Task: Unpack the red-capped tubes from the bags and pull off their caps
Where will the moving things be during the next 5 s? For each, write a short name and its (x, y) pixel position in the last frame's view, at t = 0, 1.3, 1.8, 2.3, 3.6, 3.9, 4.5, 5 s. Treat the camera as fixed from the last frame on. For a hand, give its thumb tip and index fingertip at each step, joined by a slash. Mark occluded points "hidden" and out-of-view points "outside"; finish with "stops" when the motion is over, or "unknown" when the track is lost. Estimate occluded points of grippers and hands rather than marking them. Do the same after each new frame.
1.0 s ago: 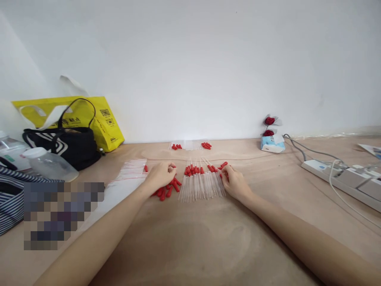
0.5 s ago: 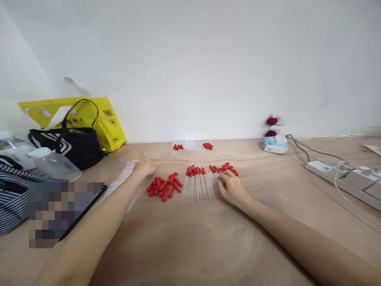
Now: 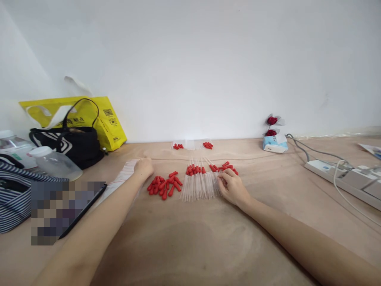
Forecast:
red rubber cap: (188, 170) (188, 170) (186, 171) (182, 167) (184, 190) (157, 174) (156, 169) (155, 171)
clear glass tube: (192, 161) (192, 161) (192, 162) (191, 162) (205, 184) (214, 181) hidden hidden
right hand: (219, 179)/(217, 181) (219, 179)/(217, 180) (219, 179)/(217, 180) (217, 180)/(215, 170) (214, 188)/(208, 186) (215, 180)/(212, 180) (203, 185)/(204, 184) (202, 187)/(205, 186)

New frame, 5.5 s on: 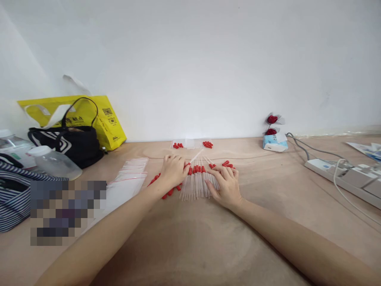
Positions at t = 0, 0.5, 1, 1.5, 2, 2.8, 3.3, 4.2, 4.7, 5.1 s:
red rubber cap: (187, 165) (186, 194) (187, 196) (167, 174) (157, 176) hidden hidden hidden hidden hidden
clear glass tube: (195, 156) (196, 193) (195, 195) (216, 179) (215, 183) (221, 194) hidden hidden hidden hidden
red rubber cap: hidden (190, 171) (190, 171) (190, 171) (190, 171) (191, 171) (183, 169) (190, 197) (191, 200) (191, 201)
clear glass tube: hidden hidden hidden hidden hidden (194, 163) (189, 160) (199, 195) (199, 198) (199, 200)
left hand: (187, 166)/(185, 170) (187, 195)/(189, 193) (186, 195)/(189, 199) (170, 180)/(175, 174) (165, 175)/(162, 175) (190, 170)/(186, 171) (183, 171)/(180, 181) (187, 198)/(188, 198) (189, 198)/(192, 199) (186, 197)/(192, 201)
right hand: (208, 181)/(207, 173) (200, 194)/(196, 192) (201, 195)/(198, 196) (217, 178)/(211, 174) (214, 180)/(213, 180) (219, 172)/(219, 177) (222, 215)/(213, 180) (201, 195)/(198, 191) (200, 197)/(201, 198) (201, 199)/(201, 199)

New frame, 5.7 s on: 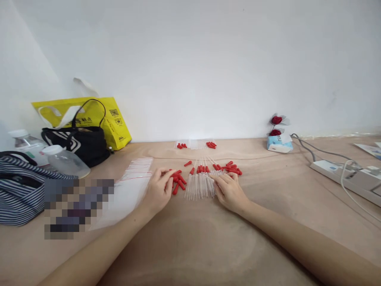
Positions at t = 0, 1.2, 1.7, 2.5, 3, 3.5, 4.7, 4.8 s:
red rubber cap: (192, 171) hidden (187, 187) (190, 196) (179, 189) (162, 175) hidden hidden
clear glass tube: (195, 162) hidden (198, 182) (197, 195) (201, 187) (199, 181) hidden hidden
left hand: (172, 178)/(177, 172) (194, 168)/(189, 171) (187, 187)/(187, 188) (187, 195)/(192, 197) (179, 191)/(185, 191) (170, 175)/(169, 171) (203, 165)/(199, 166) (202, 163)/(198, 166)
right hand: (216, 184)/(210, 180) (192, 186)/(197, 186) (204, 188)/(201, 178) (203, 195)/(200, 196) (207, 189)/(203, 188) (202, 178)/(200, 182) (216, 180)/(216, 183) (216, 179)/(216, 180)

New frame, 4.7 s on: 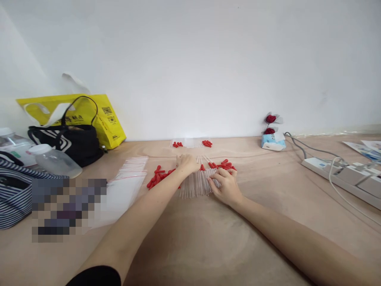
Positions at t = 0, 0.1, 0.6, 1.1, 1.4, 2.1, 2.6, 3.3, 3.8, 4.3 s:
red rubber cap: hidden hidden (185, 193) (186, 195) (180, 191) (156, 170) (156, 171) hidden hidden hidden
clear glass tube: (198, 160) (199, 157) (194, 191) (194, 194) (194, 191) (196, 179) hidden hidden hidden hidden
red rubber cap: hidden hidden (194, 168) (194, 168) (194, 168) (194, 168) (194, 168) (188, 180) (182, 191) (183, 195)
clear glass tube: hidden hidden (194, 160) (194, 160) (194, 160) (194, 160) (194, 160) (193, 176) (192, 189) (190, 195)
left hand: (199, 164)/(194, 165) (197, 162)/(193, 165) (183, 192)/(181, 192) (186, 195)/(188, 197) (179, 192)/(183, 194) (162, 172)/(159, 168) (161, 172)/(161, 170) (195, 162)/(189, 162) (180, 190)/(180, 193) (182, 194)/(185, 196)
right hand: (211, 178)/(210, 181) (211, 177)/(211, 178) (196, 192)/(193, 188) (198, 194)/(195, 194) (202, 191)/(199, 192) (197, 178)/(196, 180) (187, 189)/(193, 184) (210, 188)/(210, 191) (195, 189)/(192, 183) (195, 196)/(194, 195)

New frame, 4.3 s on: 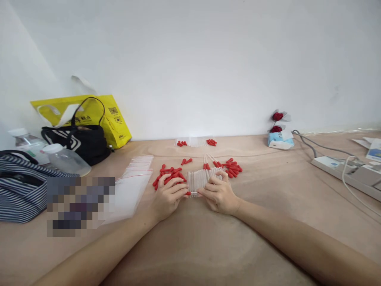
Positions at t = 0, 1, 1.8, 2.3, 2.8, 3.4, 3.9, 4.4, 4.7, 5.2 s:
red rubber cap: (188, 193) (163, 171) (159, 170) hidden hidden hidden hidden hidden hidden hidden
clear glass tube: (196, 193) (203, 176) hidden hidden hidden hidden hidden hidden hidden hidden
red rubber cap: (205, 166) (205, 166) (205, 166) (205, 166) (207, 165) (189, 188) (191, 193) (191, 194) (191, 196) (162, 171)
clear glass tube: (204, 159) (204, 159) (204, 159) (204, 159) (206, 157) (197, 188) (198, 192) (197, 194) (198, 196) (203, 182)
left hand: (187, 192)/(190, 194) (164, 176)/(168, 170) (164, 171)/(163, 171) (199, 166)/(196, 169) (207, 153)/(203, 150) (187, 190)/(188, 189) (188, 191)/(192, 193) (187, 192)/(193, 194) (186, 195)/(194, 196) (163, 175)/(167, 171)
right hand: (201, 194)/(199, 194) (208, 180)/(203, 177) (183, 193)/(189, 185) (220, 187)/(223, 192) (220, 186)/(223, 191) (199, 189)/(196, 183) (202, 191)/(199, 191) (204, 193)/(200, 192) (204, 194)/(200, 195) (213, 186)/(205, 182)

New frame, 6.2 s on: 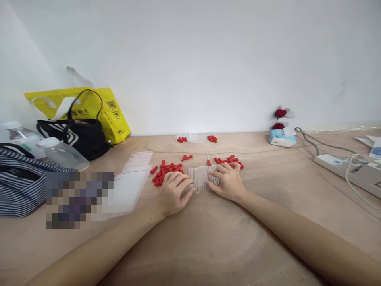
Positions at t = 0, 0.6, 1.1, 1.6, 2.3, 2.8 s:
red rubber cap: (209, 163) (209, 163) (213, 155) (207, 187) (204, 191) (216, 182)
clear glass tube: (208, 156) (208, 155) (206, 147) (198, 188) (197, 191) (186, 177)
left hand: (193, 189)/(194, 184) (192, 186)/(192, 187) (190, 185)/(191, 184) (195, 189)/(199, 186) (193, 189)/(193, 191) (179, 179)/(182, 181)
right hand: (206, 182)/(209, 176) (208, 158)/(213, 161) (213, 155)/(214, 156) (207, 186)/(207, 187) (206, 191)/(208, 191) (218, 183)/(217, 184)

